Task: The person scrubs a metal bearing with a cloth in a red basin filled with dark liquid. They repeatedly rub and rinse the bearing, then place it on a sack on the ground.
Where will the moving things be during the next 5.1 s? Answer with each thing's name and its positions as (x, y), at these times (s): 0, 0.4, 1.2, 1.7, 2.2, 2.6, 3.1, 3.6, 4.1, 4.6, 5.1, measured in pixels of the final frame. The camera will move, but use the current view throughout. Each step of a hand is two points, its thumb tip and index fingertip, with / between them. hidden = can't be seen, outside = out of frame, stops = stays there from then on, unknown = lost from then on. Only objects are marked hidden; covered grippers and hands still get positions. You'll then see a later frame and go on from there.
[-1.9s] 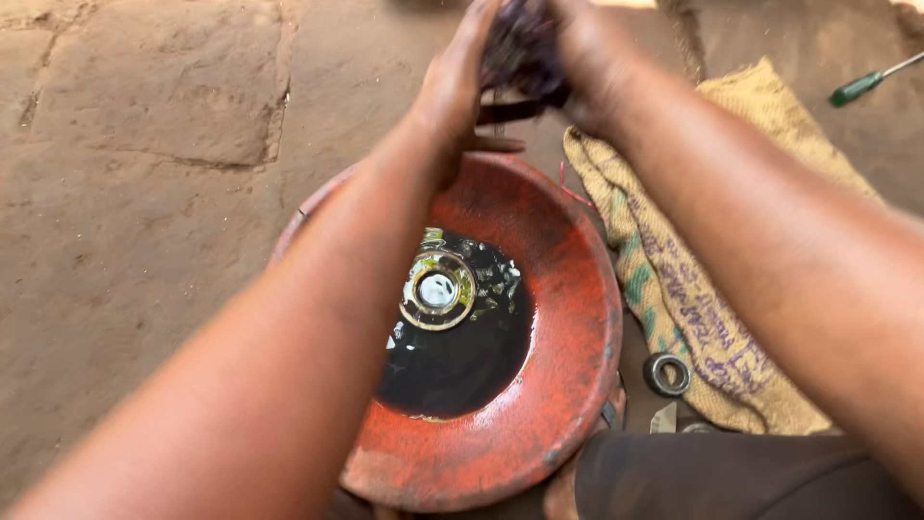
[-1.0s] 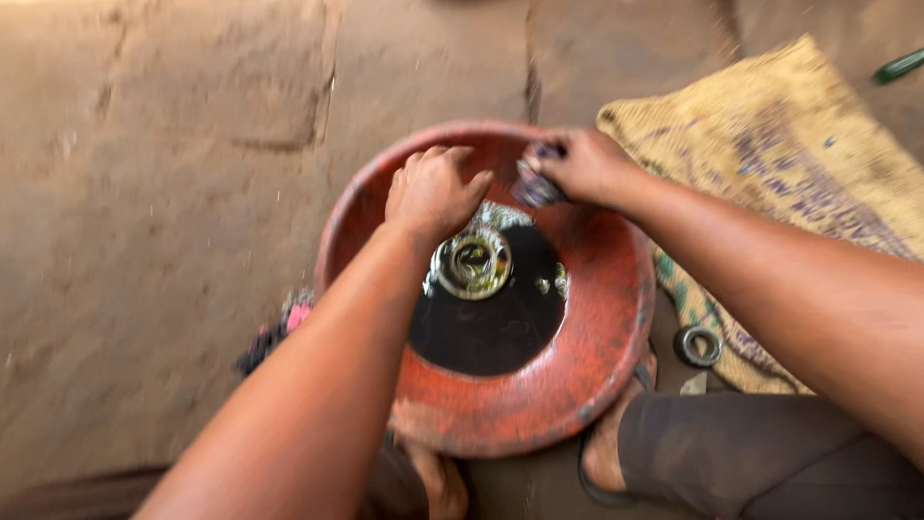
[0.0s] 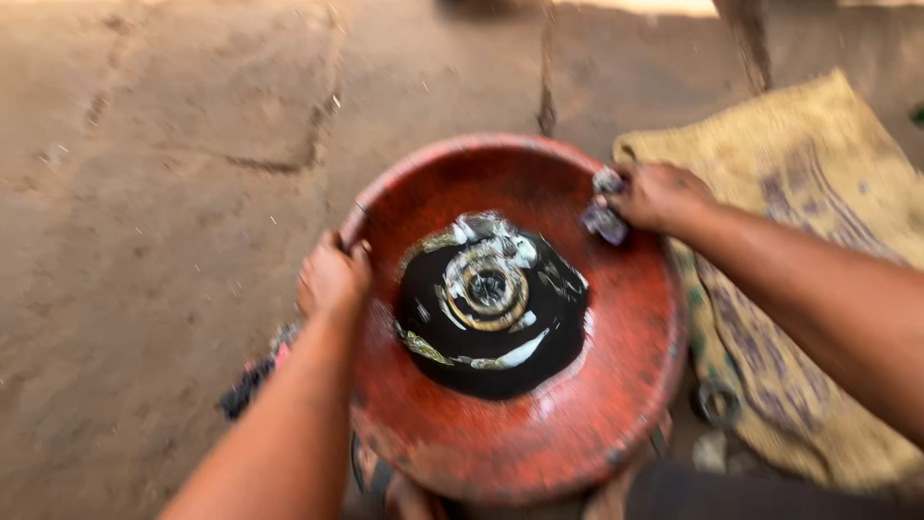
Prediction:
red basin: (508, 318) (494, 357) (505, 338) stops
large metal ball bearing: (487, 290) (487, 290) (487, 290) (487, 290) (507, 316) (491, 267) (494, 242) (497, 283) (513, 301) (507, 321) (506, 313)
small dark purple cloth: (605, 207) (596, 239) (612, 286) (548, 267) (552, 335) (524, 292) (538, 271) (525, 247) (537, 268) (569, 313) (527, 285)
left hand: (362, 246)/(340, 242) (386, 260)/(325, 239) (440, 309)/(382, 288) (485, 317)/(457, 307) (503, 362)/(495, 337) (490, 267)/(468, 275) (471, 215)/(493, 248) (477, 262)/(498, 310) (498, 285)/(511, 323) (488, 281)/(477, 296) (493, 277)/(489, 287)
right hand: (598, 208)/(608, 181) (615, 227)/(604, 207) (617, 299)/(613, 265) (560, 278)/(543, 239) (572, 336)/(546, 313) (541, 330)/(530, 308) (539, 272)/(543, 262) (516, 257)/(532, 242) (539, 282)/(555, 268) (561, 328)/(555, 313) (515, 296)/(528, 290)

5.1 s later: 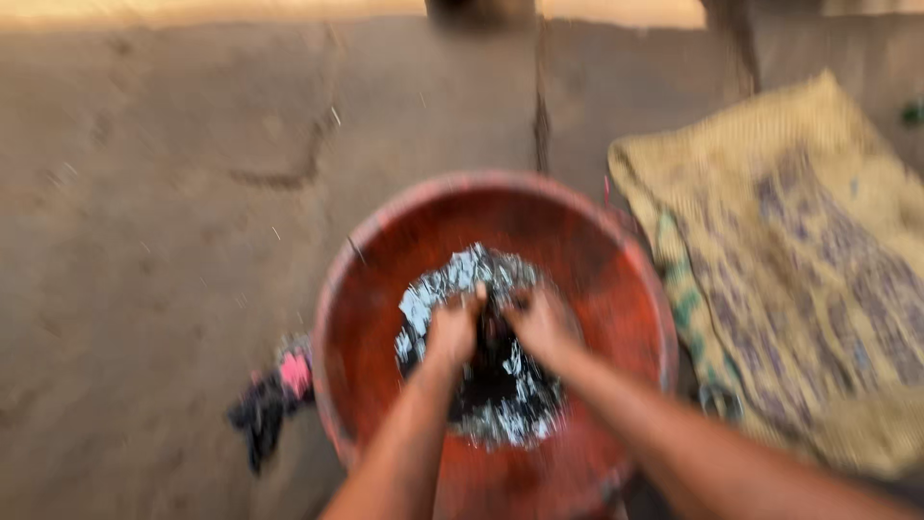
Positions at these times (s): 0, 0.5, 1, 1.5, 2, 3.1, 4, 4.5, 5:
large metal ball bearing: (488, 332) (490, 295) (448, 248) (473, 271) (488, 308) (478, 319) (472, 315) (473, 273) (465, 263)
small dark purple cloth: (511, 302) (513, 273) (461, 214) (494, 239) (488, 279) (531, 323) (519, 317) (483, 278) (480, 265)
left hand: (477, 295)/(475, 305) (475, 241)/(482, 268) (420, 193)/(441, 224) (445, 231)/(458, 251) (467, 249)/(485, 275) (460, 277)/(476, 301) (452, 282)/(474, 293) (444, 230)/(477, 245) (441, 224)/(458, 237)
right hand: (499, 313)/(513, 307) (487, 274)/(492, 262) (447, 225)/(460, 217) (476, 247)/(486, 241) (495, 273)/(505, 267) (558, 353)/(546, 332) (514, 295)/(510, 294) (470, 304)/(474, 258) (464, 288)/(472, 257)

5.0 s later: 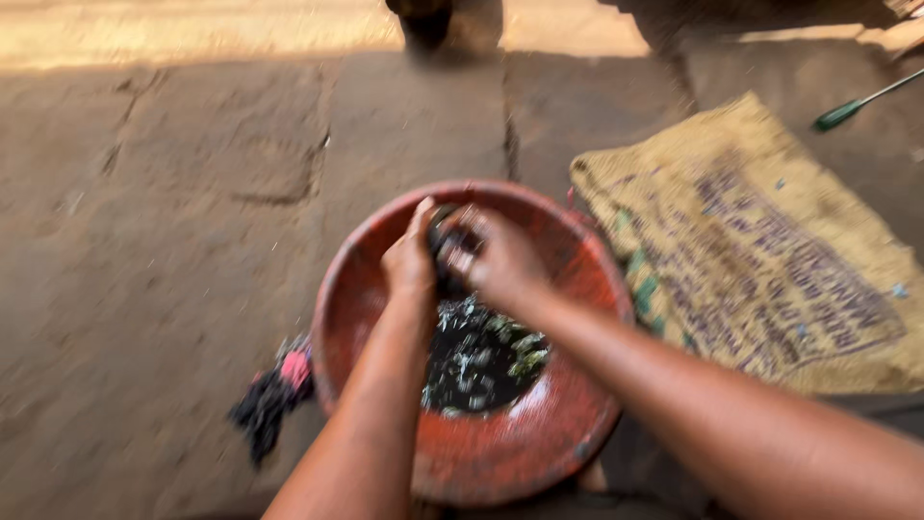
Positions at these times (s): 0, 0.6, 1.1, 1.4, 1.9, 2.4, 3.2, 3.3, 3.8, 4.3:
large metal ball bearing: (446, 253) (455, 258) (438, 266) (456, 264) (461, 270) (465, 275) (453, 250) (448, 248) (447, 235) (445, 226)
small dark purple cloth: (456, 231) (465, 235) (443, 232) (464, 237) (469, 227) (493, 243) (483, 219) (470, 213) (450, 205) (460, 193)
left hand: (423, 205)/(438, 220) (438, 215)/(447, 227) (423, 216)/(433, 220) (438, 222)/(451, 230) (427, 224)/(446, 240) (426, 229)/(447, 243) (421, 207)/(439, 225) (416, 200)/(441, 222) (414, 186)/(436, 205) (418, 173)/(435, 194)
right hand: (444, 250)/(449, 226) (461, 227)/(469, 221) (439, 241)/(444, 229) (458, 236)/(465, 229) (477, 241)/(476, 227) (476, 250)/(479, 239) (476, 224)/(478, 217) (460, 216)/(460, 210) (456, 204)/(453, 195) (455, 211)/(462, 181)

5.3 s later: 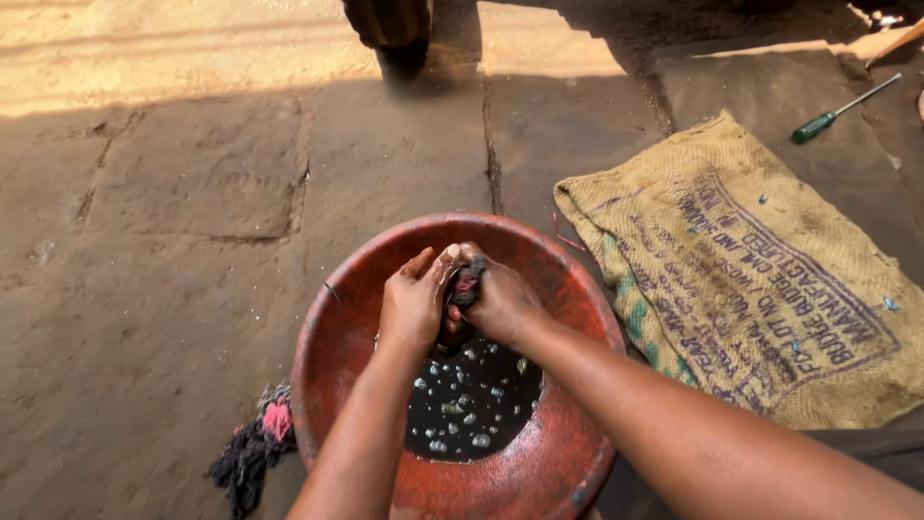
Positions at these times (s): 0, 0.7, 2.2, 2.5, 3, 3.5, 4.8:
large metal ball bearing: (452, 315) (439, 316) (419, 372) (428, 377) (430, 362) (447, 346) (452, 300)
small dark purple cloth: (465, 282) (485, 320) (476, 382) (484, 382) (468, 368) (466, 321) (455, 270)
left hand: (448, 255)/(441, 256) (455, 301)/(435, 291) (434, 358)/(421, 384) (439, 368)/(424, 386) (438, 380)/(415, 351) (461, 361)/(423, 316) (477, 306)/(438, 259)
right hand: (453, 306)/(456, 269) (487, 336)/(495, 336) (505, 411)/(476, 382) (519, 401)/(483, 370) (473, 346)/(464, 347) (456, 327)/(455, 317) (467, 266)/(448, 274)

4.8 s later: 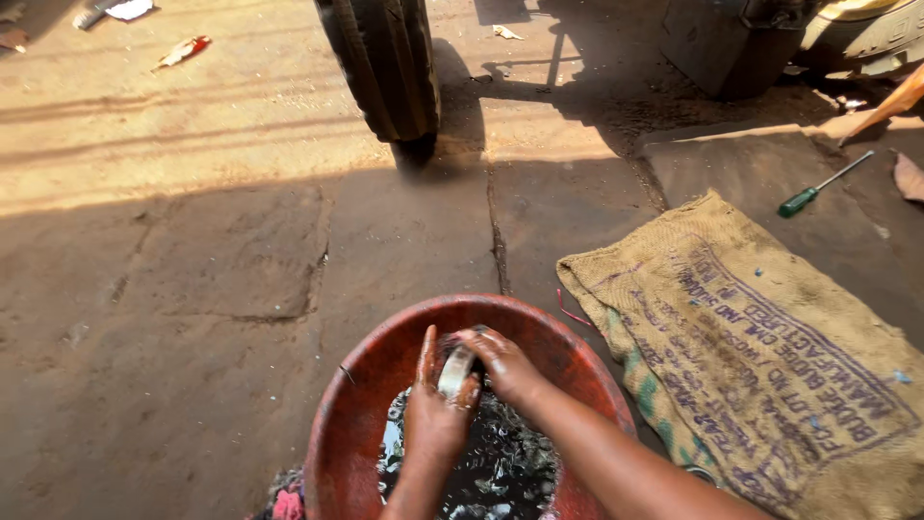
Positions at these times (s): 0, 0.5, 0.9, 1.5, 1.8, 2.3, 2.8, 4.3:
large metal ball bearing: (458, 374) (463, 377) (469, 402) (447, 430) (423, 394) (423, 374) (436, 359) (404, 354)
small dark purple cloth: (461, 342) (465, 344) (502, 419) (486, 407) (477, 400) (408, 339) (437, 323) (410, 313)
left hand: (482, 380)/(443, 333) (485, 379)/(444, 320) (446, 357)/(440, 345) (407, 383)/(437, 400) (383, 340)/(414, 361) (374, 312)/(407, 313) (405, 308)/(427, 320) (377, 298)/(401, 306)
right hand: (471, 339)/(453, 346) (470, 343)/(461, 344) (493, 379)/(489, 396) (516, 507)/(515, 477) (462, 420)/(460, 418) (392, 352)/(397, 328) (445, 321)/(451, 314) (410, 320)/(411, 297)

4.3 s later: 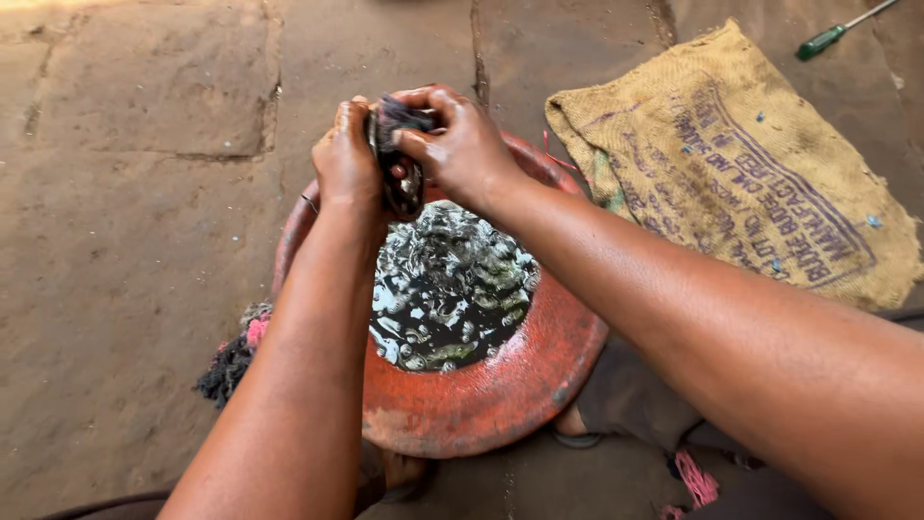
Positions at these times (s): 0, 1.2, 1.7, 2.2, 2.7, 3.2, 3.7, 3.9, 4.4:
large metal ball bearing: (396, 170) (425, 172) (442, 163) (446, 177) (450, 167) (420, 165) (455, 155) (462, 163) (442, 172)
small dark purple cloth: (401, 118) (423, 127) (465, 128) (456, 127) (480, 118) (449, 170) (484, 173) (488, 158) (479, 190)
left hand: (362, 99)/(391, 114) (396, 106)/(415, 132) (417, 94)/(431, 125) (425, 102)/(442, 126) (418, 93)/(435, 117) (389, 104)/(405, 127) (409, 102)/(438, 115) (423, 112)/(448, 132) (431, 125)/(441, 142)
right hand: (401, 126)/(402, 100) (431, 130)/(429, 118) (454, 124)/(455, 124) (456, 126)/(460, 114) (466, 133)/(473, 122) (461, 160)/(465, 158) (496, 152)/(463, 170) (499, 139)/(484, 140) (489, 165)/(484, 168)

